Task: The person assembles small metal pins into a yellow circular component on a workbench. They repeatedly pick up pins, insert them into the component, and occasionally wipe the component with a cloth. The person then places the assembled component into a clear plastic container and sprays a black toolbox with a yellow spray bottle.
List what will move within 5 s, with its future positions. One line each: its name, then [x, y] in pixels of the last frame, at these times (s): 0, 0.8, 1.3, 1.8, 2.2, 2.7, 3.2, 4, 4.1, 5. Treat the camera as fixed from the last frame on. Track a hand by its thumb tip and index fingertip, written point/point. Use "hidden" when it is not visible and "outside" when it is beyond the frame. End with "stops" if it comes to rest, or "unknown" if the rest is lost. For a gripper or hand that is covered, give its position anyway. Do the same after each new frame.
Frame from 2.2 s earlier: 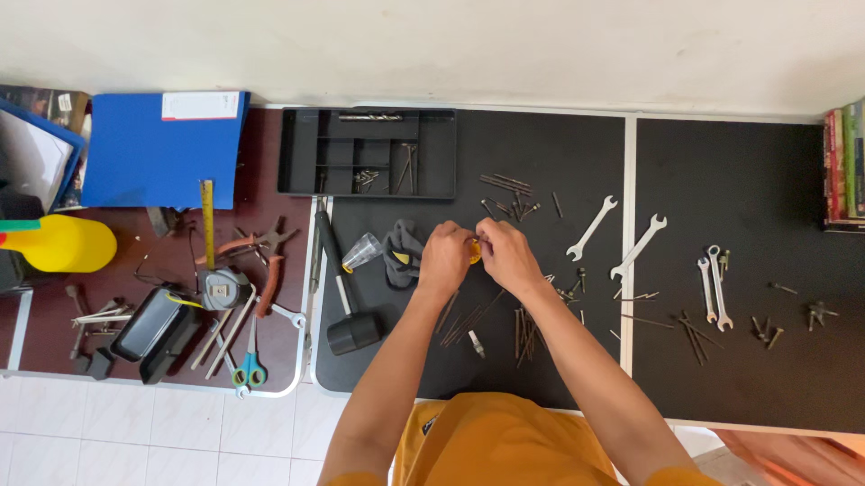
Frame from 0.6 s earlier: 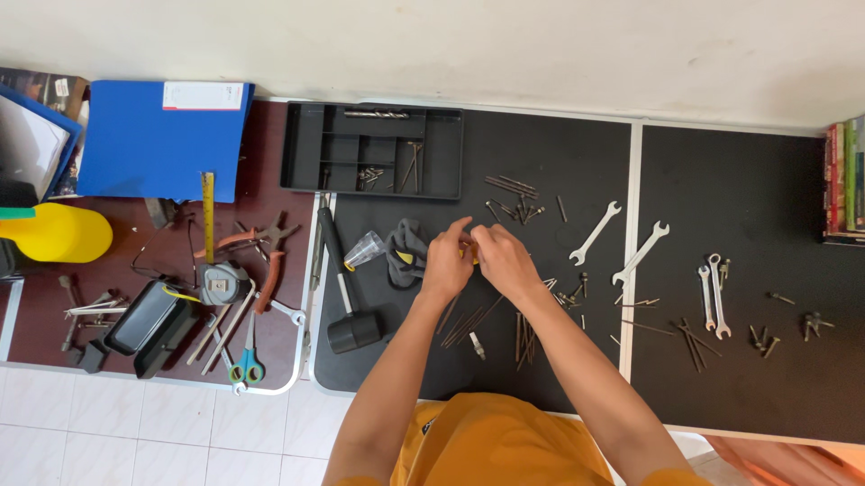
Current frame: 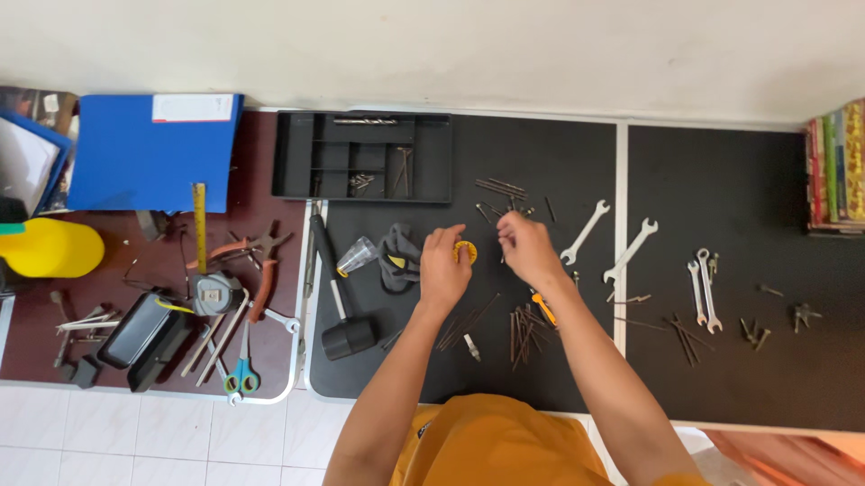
small metal bit: hidden hidden hidden [518, 267] [497, 253] hidden hidden hidden hidden hidden
left hand: [462, 247]/[461, 226] [507, 267]/[502, 259] [507, 265]/[492, 265] [508, 272]/[501, 273] [479, 266]/[476, 250] [464, 253]/[467, 231] [467, 249]/[474, 228] [470, 250]/[477, 220] [471, 251]/[478, 222] [499, 253]/[504, 237]
right hand: [502, 236]/[501, 225] [522, 268]/[517, 254] [523, 268]/[527, 268] [522, 269]/[523, 263] [501, 255]/[500, 246] [488, 250]/[490, 236] [486, 249]/[484, 232] [481, 252]/[485, 237] [482, 251]/[488, 236] [529, 249]/[536, 236]

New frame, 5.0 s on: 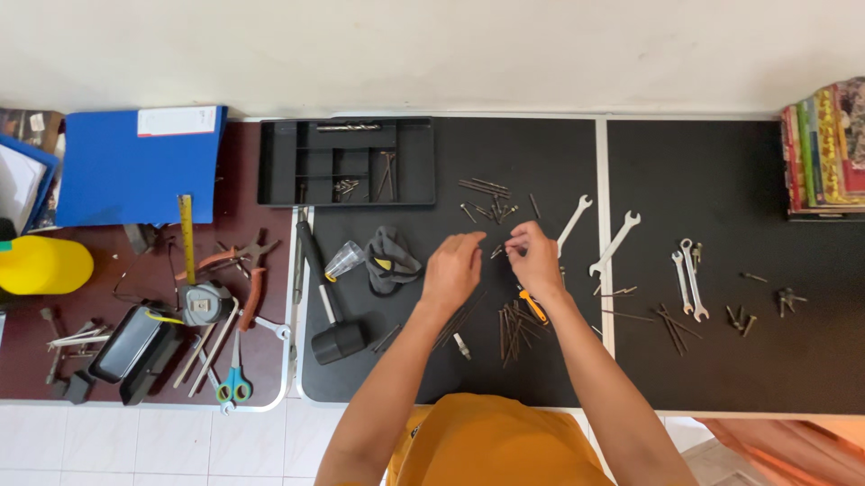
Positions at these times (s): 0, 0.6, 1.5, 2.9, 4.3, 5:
small metal bit: hidden hidden hidden [443, 269] [466, 281] hidden
small metal bit: hidden hidden [512, 258] [457, 269] [513, 278] hidden
left hand: [477, 252]/[481, 235] [500, 268]/[494, 256] [497, 274]/[487, 270] [442, 268]/[440, 264] [470, 284]/[466, 278] [513, 295]/[521, 287]
right hand: [510, 246]/[516, 233] [511, 254]/[503, 245] [516, 265]/[518, 259] [458, 267]/[461, 263] [513, 276]/[515, 271] [542, 294]/[545, 286]

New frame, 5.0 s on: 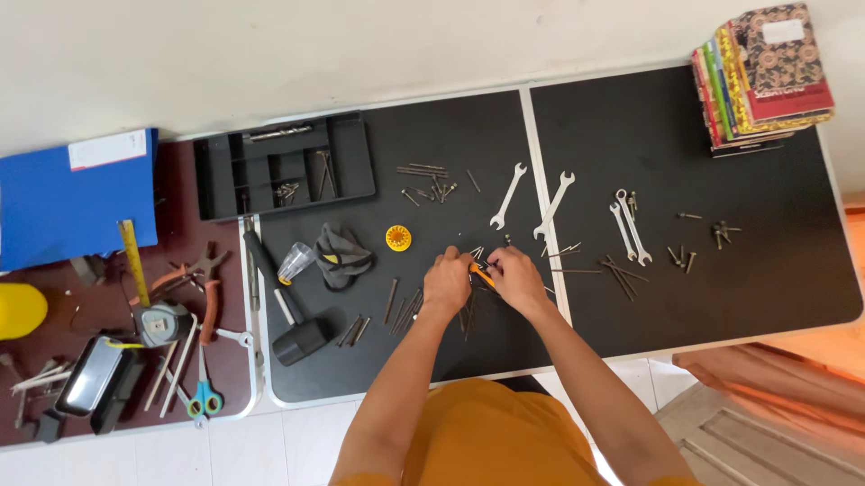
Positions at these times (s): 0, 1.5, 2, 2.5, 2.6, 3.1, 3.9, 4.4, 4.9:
orange and black screwdriver handle: [484, 277] [401, 260] [369, 250] [380, 269] [378, 273] [373, 275] [364, 279] [365, 274] [367, 269]
grey and yellow cloth: [341, 257] [346, 252] [334, 266] [358, 261] [363, 261] [363, 250] [366, 292] [366, 258] [355, 268]
left hand: [462, 274]/[469, 265] [360, 272]/[342, 262] [298, 264]/[297, 254] [334, 282]/[339, 253] [332, 273]/[332, 261] [356, 303]/[331, 266] [363, 295]/[351, 275] [350, 285]/[342, 253] [303, 250]/[317, 248]
right hand: [488, 268]/[490, 260] [400, 278]/[397, 262] [363, 268]/[368, 251] [358, 275]/[355, 268] [362, 283]/[361, 278] [359, 270]/[362, 266] [365, 289]/[364, 272] [381, 269]/[377, 265] [365, 279]/[365, 268]

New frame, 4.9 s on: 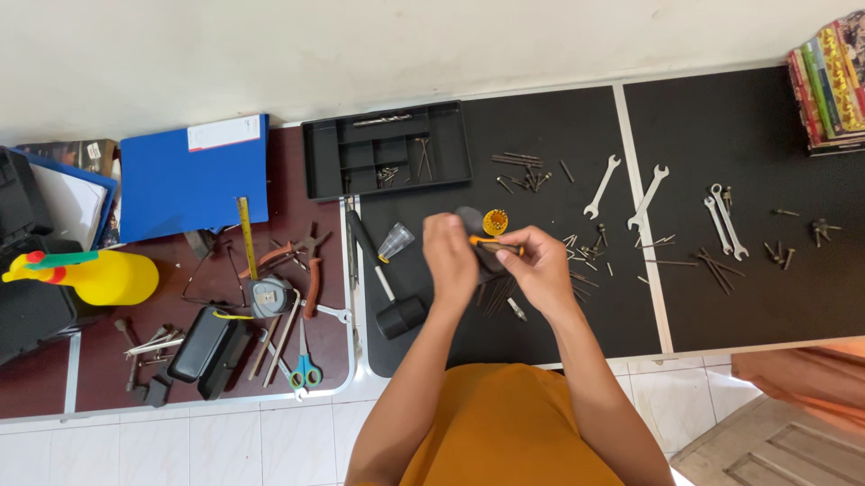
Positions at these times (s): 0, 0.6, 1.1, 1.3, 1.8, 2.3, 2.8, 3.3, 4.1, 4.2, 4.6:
grey and yellow cloth: [478, 244] [485, 270] [474, 265] [470, 272] [454, 236] [464, 250] [473, 262] [471, 249] [471, 264] [474, 247] [479, 255]
left hand: [452, 218]/[458, 219] [467, 246]/[471, 244] [467, 245]/[467, 243] [463, 234]/[471, 241] [495, 253]/[501, 223] [480, 229]/[475, 242] [467, 218]/[469, 234] [470, 229]/[465, 219] [440, 230]/[449, 239] [461, 235]/[465, 232] [487, 254]/[477, 242]
right hand: [499, 251]/[500, 241] [507, 244]/[503, 235] [511, 230]/[506, 228] [494, 239]/[495, 224] [500, 241]/[487, 239] [492, 254]/[481, 257] [489, 248]/[489, 238] [499, 238]/[502, 231] [496, 238]/[497, 243] [500, 235]/[492, 237] [488, 261]/[480, 267]

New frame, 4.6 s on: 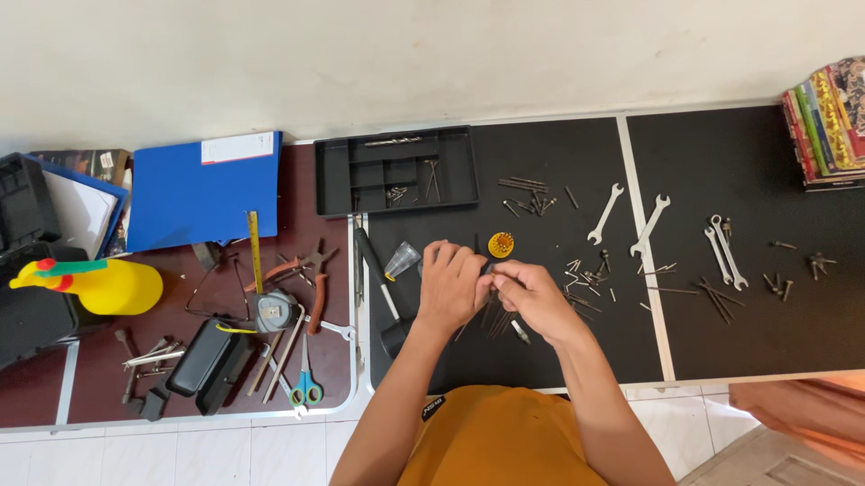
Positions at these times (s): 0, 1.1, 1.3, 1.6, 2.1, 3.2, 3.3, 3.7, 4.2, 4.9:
orange and black screwdriver handle: [502, 269] [495, 273] [508, 263] [498, 274] [513, 256] [503, 260] [497, 254] [528, 233] [512, 238] [501, 241]
grey and yellow cloth: [487, 274] [488, 293] [492, 288] [477, 294] [480, 268] [483, 261] [478, 274] [469, 268] [438, 282] [438, 282]
left hand: [494, 274]/[485, 262] [466, 251]/[465, 266] [481, 269]/[482, 256] [469, 252]/[473, 252] [505, 276]/[497, 249] [487, 265]/[477, 242] [466, 253]/[457, 240] [469, 259]/[467, 232] [498, 261]/[493, 230] [490, 263]/[485, 235]
right hand: [494, 280]/[486, 285] [493, 278]/[483, 265] [502, 262]/[501, 254] [495, 280]/[489, 262] [508, 263]/[512, 254] [498, 263]/[503, 254] [508, 257]/[513, 246] [525, 234]/[530, 225] [512, 238]/[514, 227] [505, 245]/[503, 226]

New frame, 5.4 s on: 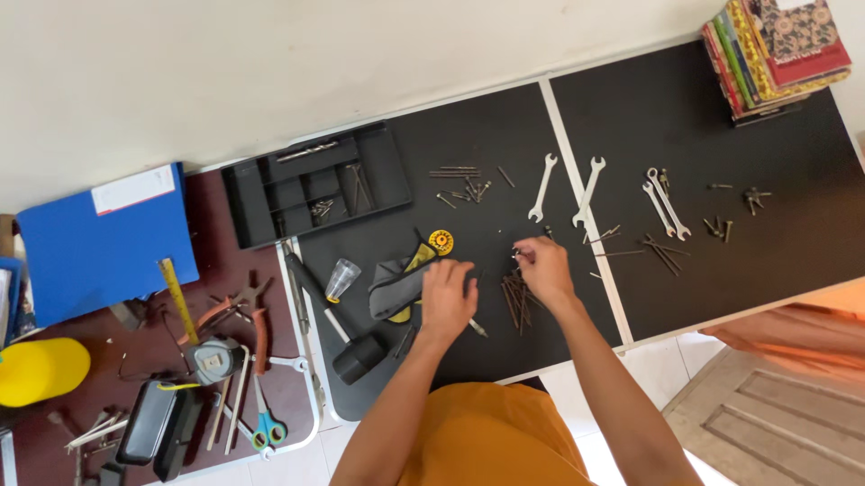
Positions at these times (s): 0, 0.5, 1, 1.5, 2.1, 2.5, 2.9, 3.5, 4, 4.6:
small metal bit: hidden hidden hidden [497, 264] [460, 268] [443, 267] [428, 258] [438, 256] hidden hidden
small metal bit: hidden hidden hidden [513, 248] [469, 260] [466, 258] [464, 252] [448, 253] [458, 254] hidden
left hand: [474, 282]/[471, 264] [521, 269]/[513, 265] [518, 272]/[509, 260] [497, 270]/[490, 268] [463, 271]/[461, 268] [436, 264]/[438, 264] [428, 255]/[425, 253] [434, 255]/[433, 253] [443, 259]/[437, 256] [518, 270]/[523, 268]
right hand: [520, 256]/[517, 244] [535, 267]/[533, 263] [535, 271]/[538, 263] [513, 253]/[512, 242] [469, 261]/[468, 253] [470, 257]/[464, 249] [463, 253]/[463, 248] [451, 252]/[450, 247] [458, 254]/[464, 246] [543, 274]/[544, 267]

